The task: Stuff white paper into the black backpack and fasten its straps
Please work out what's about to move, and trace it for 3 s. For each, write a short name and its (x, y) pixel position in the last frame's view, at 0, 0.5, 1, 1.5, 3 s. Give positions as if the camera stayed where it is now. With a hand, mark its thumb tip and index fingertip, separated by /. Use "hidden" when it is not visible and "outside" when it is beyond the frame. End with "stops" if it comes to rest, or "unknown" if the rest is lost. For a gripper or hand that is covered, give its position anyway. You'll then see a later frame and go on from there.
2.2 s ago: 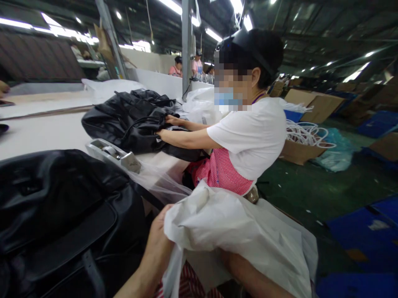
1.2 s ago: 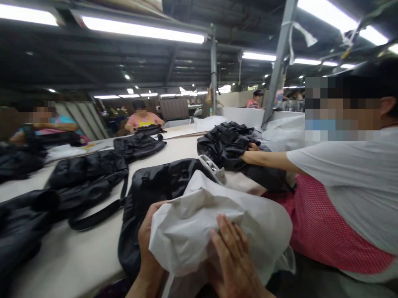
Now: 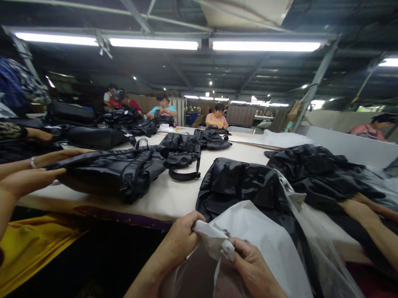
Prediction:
white paper sheet: (246, 252) (244, 260) (245, 236) (259, 219) (294, 210)
left hand: (196, 232)/(206, 228) (206, 243)/(210, 243) (219, 223)/(212, 236) (236, 216)/(237, 220) (219, 206)/(225, 195)
right hand: (224, 245)/(222, 260) (231, 251)/(228, 263) (252, 228)/(247, 239) (261, 230)/(259, 200) (277, 211)/(285, 211)

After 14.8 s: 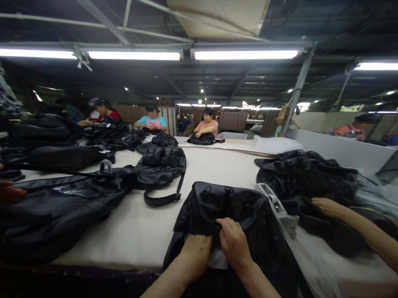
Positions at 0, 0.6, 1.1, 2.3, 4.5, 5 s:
white paper sheet: (218, 257) (200, 239) hidden hidden hidden hidden
black backpack: (227, 236) (228, 237) (231, 234) (229, 235) (203, 210) (203, 210)
left hand: (208, 245)/(217, 234) (204, 257)/(213, 238) (213, 228)/(221, 224) (212, 258)/(216, 251) unknown
right hand: (224, 228)/(215, 222) (222, 226)/(213, 222) (218, 230)/(211, 227) (212, 239)/(206, 237) unknown

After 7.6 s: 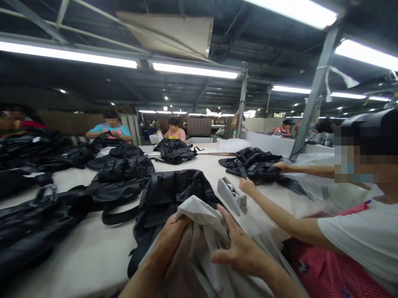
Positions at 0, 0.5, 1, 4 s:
white paper sheet: (202, 248) (215, 236) (231, 208) hidden
left hand: (195, 212)/(197, 218) (212, 251)/(209, 228) (226, 246)/(229, 233) (187, 201)/(188, 202)
right hand: (215, 259)/(218, 208) (218, 218)/(221, 206) (229, 218)/(232, 201) unknown

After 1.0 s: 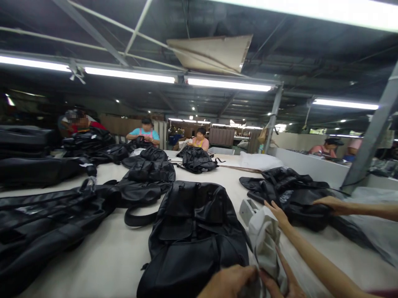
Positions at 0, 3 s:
black backpack: (194, 240) (185, 219)
left hand: outside/(261, 282) (208, 219)/(209, 221)

